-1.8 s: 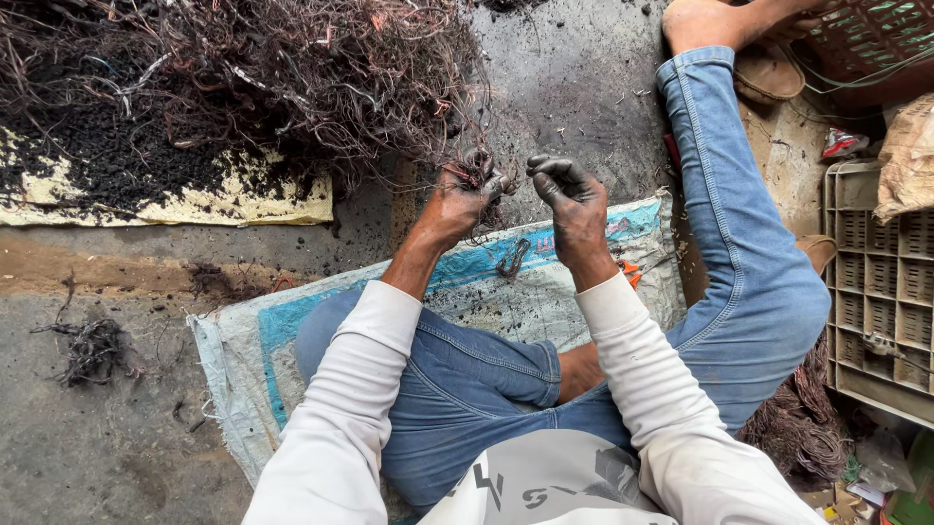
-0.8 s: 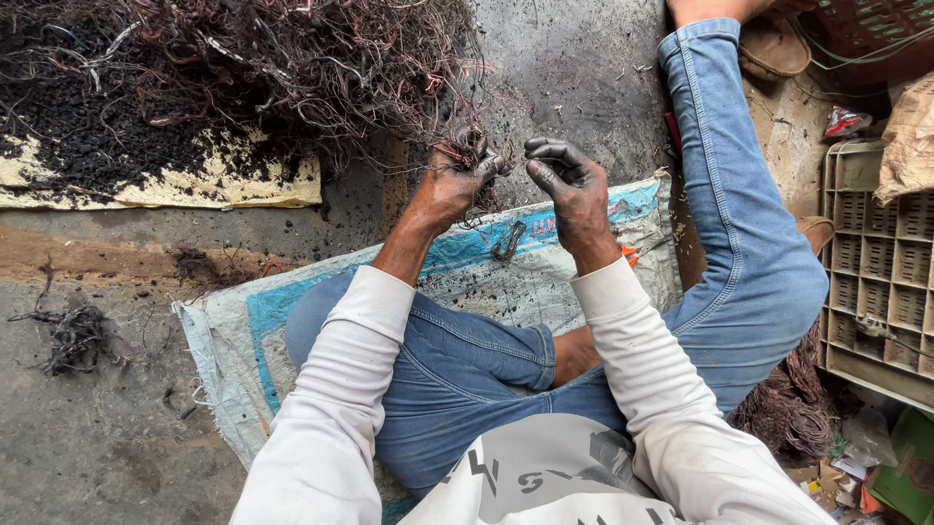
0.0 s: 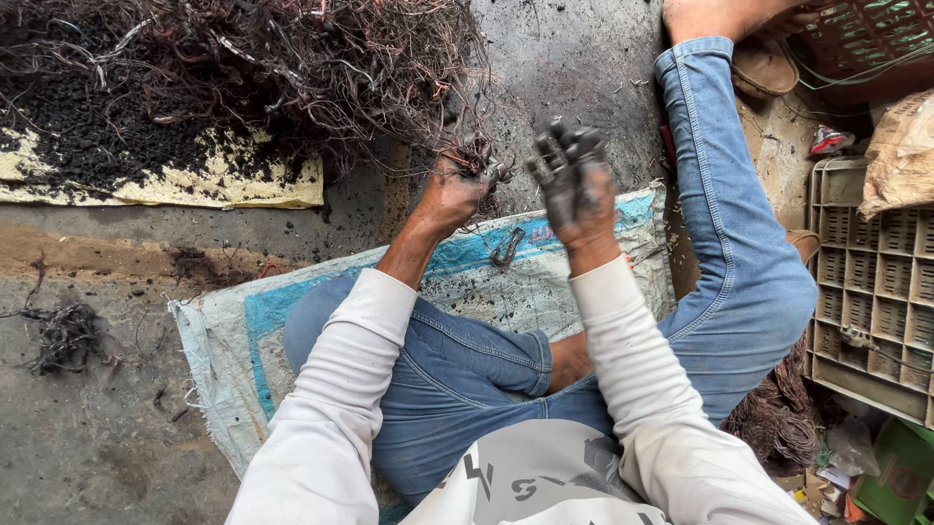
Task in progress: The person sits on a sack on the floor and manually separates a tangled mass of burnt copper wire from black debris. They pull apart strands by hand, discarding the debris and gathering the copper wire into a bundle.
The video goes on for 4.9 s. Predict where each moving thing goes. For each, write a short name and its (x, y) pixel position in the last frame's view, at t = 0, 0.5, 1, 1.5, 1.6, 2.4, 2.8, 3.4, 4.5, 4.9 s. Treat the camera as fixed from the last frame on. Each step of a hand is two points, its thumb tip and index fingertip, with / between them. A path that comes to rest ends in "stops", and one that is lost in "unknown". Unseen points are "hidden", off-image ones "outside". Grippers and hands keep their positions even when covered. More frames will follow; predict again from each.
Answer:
small tangled bundle of burnt copper wire: (473, 156) (484, 164) (491, 173) (498, 165) (500, 168) (492, 172) (492, 173) (492, 174) (489, 174) (488, 167)
left hand: (494, 175)/(496, 153) (514, 172)/(504, 158) (498, 219)/(473, 143) (503, 183)/(460, 154) (499, 185)/(493, 157) (507, 202)/(497, 167) (511, 210)/(499, 168) (508, 210)/(491, 176) (481, 202)/(470, 173) (490, 195)/(472, 153)
right hand: (593, 139)/(576, 142) (533, 162)/(535, 140) (549, 155)/(558, 135) (523, 219)/(511, 206) (521, 223)/(503, 209) (519, 156)/(519, 129) (558, 160)/(557, 152) (588, 141)/(560, 142) (574, 150)/(577, 135) (590, 144)/(573, 139)

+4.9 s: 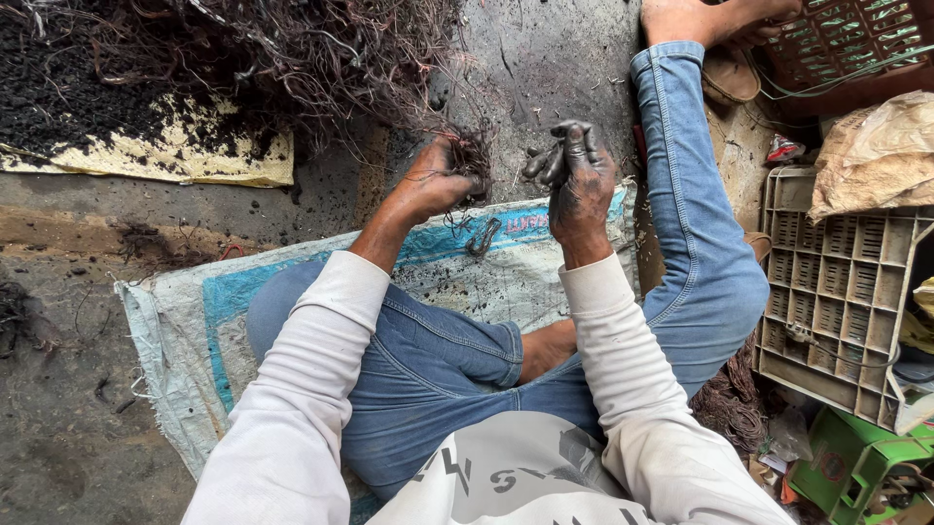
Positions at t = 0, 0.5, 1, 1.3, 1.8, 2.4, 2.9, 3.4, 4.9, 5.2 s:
left hand: (471, 181)/(453, 137) (484, 176)/(472, 146) (484, 152)/(486, 146) (484, 152)/(484, 145) (487, 159)/(437, 137) (479, 157)/(459, 137) (479, 158)/(464, 143) (474, 142)/(473, 132) (473, 162)/(478, 143) (481, 187)/(461, 133)
right hand: (574, 131)/(558, 126) (515, 166)/(517, 152) (504, 189)/(504, 183) (513, 187)/(513, 174) (499, 160)/(501, 141) (508, 155)/(505, 159) (485, 168)/(493, 152) (495, 175)/(517, 144) (486, 192)/(479, 154) (492, 212)/(495, 154)

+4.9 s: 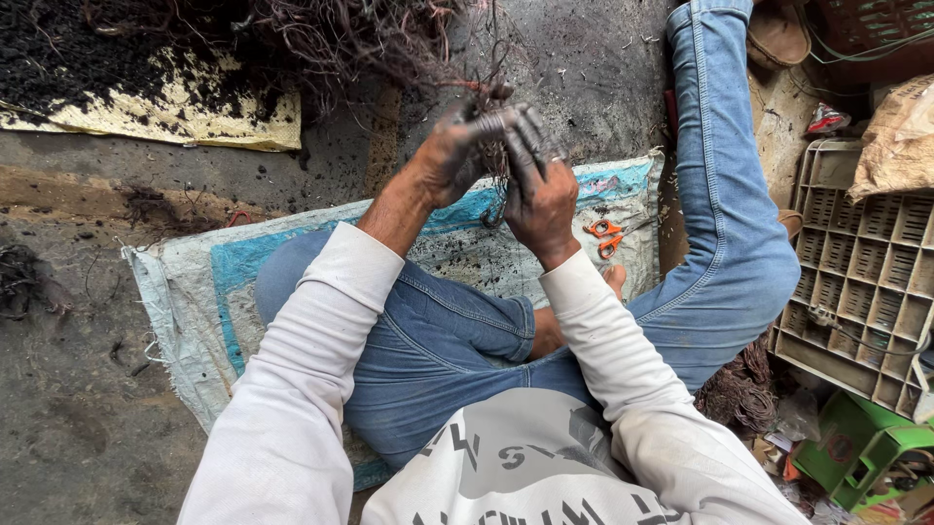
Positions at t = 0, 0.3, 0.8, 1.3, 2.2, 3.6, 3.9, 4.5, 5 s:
left hand: (500, 130)/(505, 108) (506, 157)/(487, 96) (506, 143)/(471, 97) (508, 147)/(464, 102) (513, 144)/(491, 111) (503, 142)/(446, 93) (509, 149)/(477, 83) (501, 142)/(476, 103) (510, 147)/(478, 102)
right hand: (512, 164)/(508, 122) (518, 187)/(525, 123) (547, 134)/(531, 124) (529, 136)/(533, 127) (533, 136)/(534, 129) (556, 119)/(555, 105) (548, 135)/(547, 121) (561, 125)/(548, 118) (539, 127)/(549, 93)

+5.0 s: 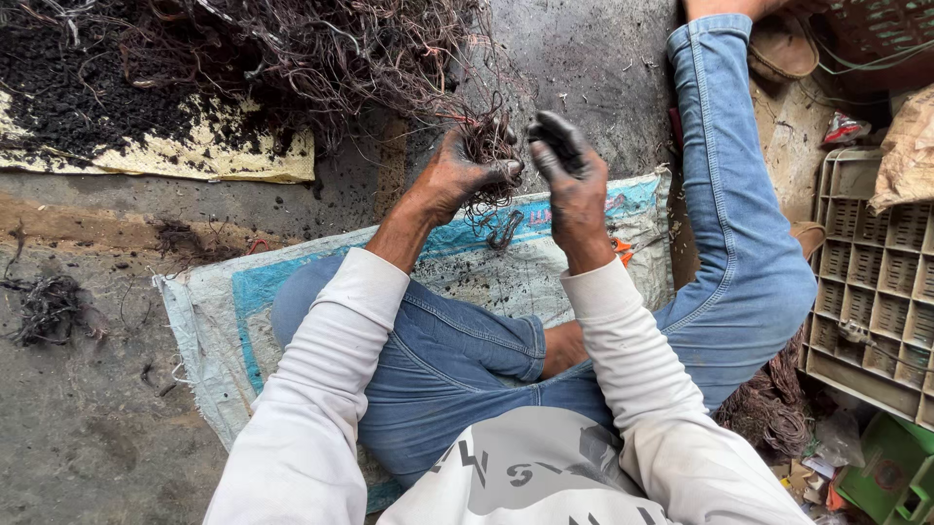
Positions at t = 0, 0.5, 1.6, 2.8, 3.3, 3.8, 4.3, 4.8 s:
small tangled bundle of burnt copper wire: (490, 143) (494, 144) (490, 152) (486, 159) (488, 160) (494, 161) (500, 167) (483, 149)
left hand: (512, 167)/(483, 125) (504, 174)/(473, 126) (498, 168)/(498, 146) (500, 176)/(492, 178) (499, 180)/(496, 181) (502, 184)/(501, 183) (506, 192)/(504, 187) (502, 165)/(496, 153)
right hand: (539, 147)/(547, 114) (526, 156)/(527, 141) (552, 150)/(551, 127) (498, 66)/(516, 55) (485, 80)/(486, 69) (504, 60)/(503, 54) (492, 82)/(486, 75) (551, 120)/(547, 84)

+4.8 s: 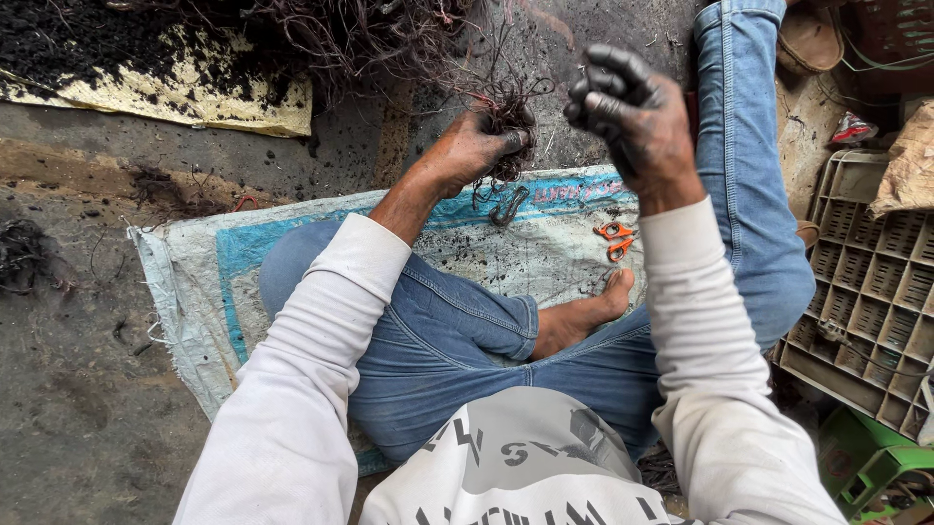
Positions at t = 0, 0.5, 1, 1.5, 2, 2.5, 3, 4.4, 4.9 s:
small tangled bundle of burnt copper wire: (508, 120) (519, 126) (521, 120) (519, 120) (521, 125) (519, 125) (520, 124) (511, 103) (509, 98)
left hand: (527, 139)/(520, 126) (522, 137)/(531, 144) (540, 137)/(531, 121) (532, 141)/(531, 114) (523, 148)/(545, 139) (517, 143)/(542, 133) (531, 141)/(539, 129) (495, 113)/(545, 96) (497, 117)/(535, 101)
right hand: (592, 94)/(591, 54) (542, 158)/(541, 140) (577, 57)/(564, 40) (570, 14)/(568, 12) (542, 174)/(538, 165) (577, 66)/(571, 61) unknown

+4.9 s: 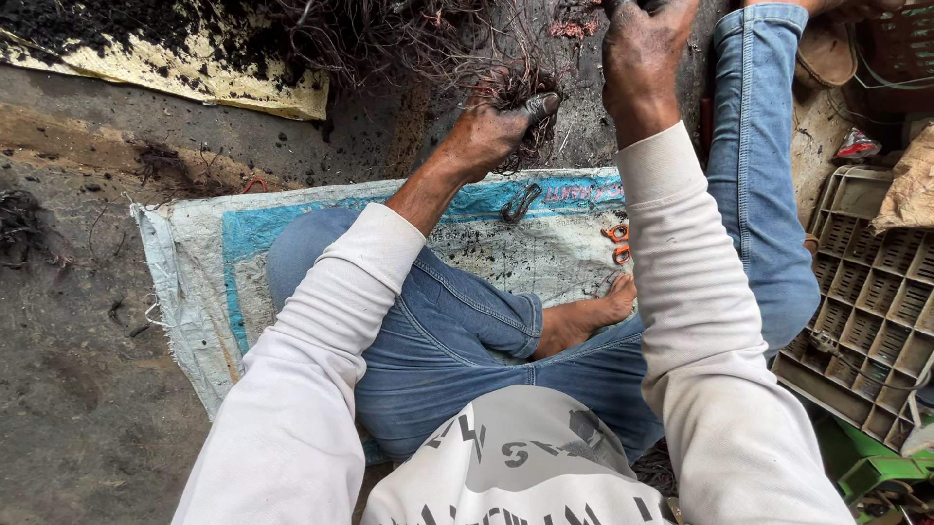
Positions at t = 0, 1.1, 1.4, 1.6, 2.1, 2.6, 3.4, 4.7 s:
small tangled bundle of burnt copper wire: (521, 96) (505, 118) (508, 113) (510, 110) (516, 114) (513, 115) (507, 115) (516, 119)
left hand: (508, 114)/(547, 101) (523, 139)/(518, 129) (518, 137)/(534, 121) (526, 137)/(527, 125) (543, 132)/(545, 121) (533, 134)/(523, 145) (536, 129)/(517, 142) (539, 144)/(513, 165)
right hand: outside (697, 23)/(681, 33) (657, 48)/(626, 64) (596, 64)/(569, 75) (606, 73)/(613, 65) (647, 74)/(642, 64) (665, 80)/(663, 67) (585, 103)/(578, 107)

